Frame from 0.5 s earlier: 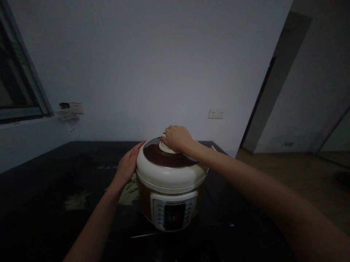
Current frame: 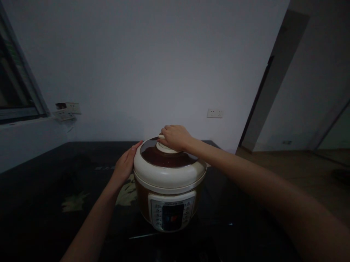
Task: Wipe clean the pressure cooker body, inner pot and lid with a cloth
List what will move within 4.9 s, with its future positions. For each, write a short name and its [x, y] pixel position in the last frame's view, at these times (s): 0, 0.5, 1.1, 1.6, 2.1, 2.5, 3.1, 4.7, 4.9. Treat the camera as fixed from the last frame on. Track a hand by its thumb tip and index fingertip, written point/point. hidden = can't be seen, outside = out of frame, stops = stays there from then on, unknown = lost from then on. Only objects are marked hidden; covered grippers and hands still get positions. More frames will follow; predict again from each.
brown and cream pressure cooker body: [168, 203] [168, 203] [168, 203] [168, 203] [171, 200] [170, 199] [209, 188] [214, 176] [217, 177]
cream pressure cooker lid with brown top: [170, 159] [170, 159] [170, 156] [170, 156] [173, 155] [174, 156] [213, 151] [218, 146] [218, 146]
right hand: [157, 140]/[164, 135] [157, 142]/[162, 137] [166, 136]/[164, 120] [220, 161]/[216, 157] [208, 150]/[207, 149] [209, 150]/[208, 149] [241, 145]/[238, 145] unknown

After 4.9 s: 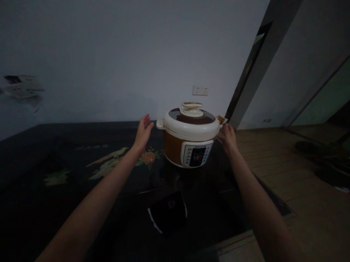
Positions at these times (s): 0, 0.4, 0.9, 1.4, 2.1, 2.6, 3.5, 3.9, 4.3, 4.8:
black cloth with white edges: [168, 213] [168, 213] [182, 205] [205, 193] [203, 192] [206, 185] stops
left hand: [153, 123]/[152, 117] [156, 196]/[162, 191] [172, 197]/[177, 195] [201, 198]/[207, 189] [195, 202]/[201, 191] [148, 187]/[147, 204] [153, 188]/[151, 204] stops

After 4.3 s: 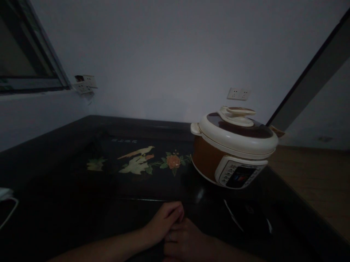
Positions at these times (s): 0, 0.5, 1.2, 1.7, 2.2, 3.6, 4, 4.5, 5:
right hand: outside/[168, 253] outside/[168, 252] outside/[167, 252] outside/[166, 252] outside/[166, 252] [155, 255]/[162, 238] [156, 256]/[163, 238] [155, 261]/[164, 241] [155, 261]/[163, 242]

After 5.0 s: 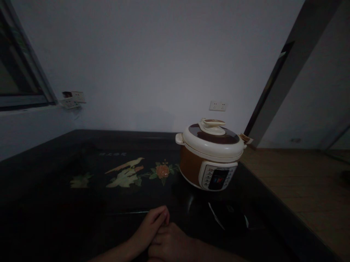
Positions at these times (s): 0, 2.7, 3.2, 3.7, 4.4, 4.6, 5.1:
brown and cream pressure cooker body: [209, 168] [208, 170] [171, 168] [136, 171] [117, 166] [114, 166] [114, 166]
cream pressure cooker lid with brown top: [213, 136] [211, 138] [173, 136] [133, 135] [112, 132] stops
left hand: [169, 209]/[165, 224] [179, 139]/[184, 139] [144, 138]/[149, 139] [103, 136]/[111, 136] [78, 131]/[87, 136] unknown

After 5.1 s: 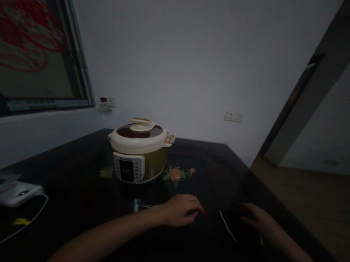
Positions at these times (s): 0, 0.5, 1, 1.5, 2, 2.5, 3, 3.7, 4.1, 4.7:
black cloth with white edges: [241, 227] [226, 225] [131, 206] [122, 207] [116, 205] [118, 204] [119, 201] stops
left hand: [197, 215]/[207, 215] [216, 220]/[215, 212] [129, 196]/[132, 188] [129, 218]/[139, 202] [122, 214]/[134, 199] [126, 215]/[138, 200] [190, 197]/[191, 204] [188, 202]/[190, 207] stops
right hand: [241, 216]/[238, 206] [225, 218]/[224, 216] [192, 208]/[191, 210] [194, 210]/[192, 214] [193, 211]/[192, 215] [192, 208]/[190, 214] [185, 185]/[174, 192] [182, 190]/[175, 197] [181, 191]/[175, 199] [179, 192]/[174, 198]

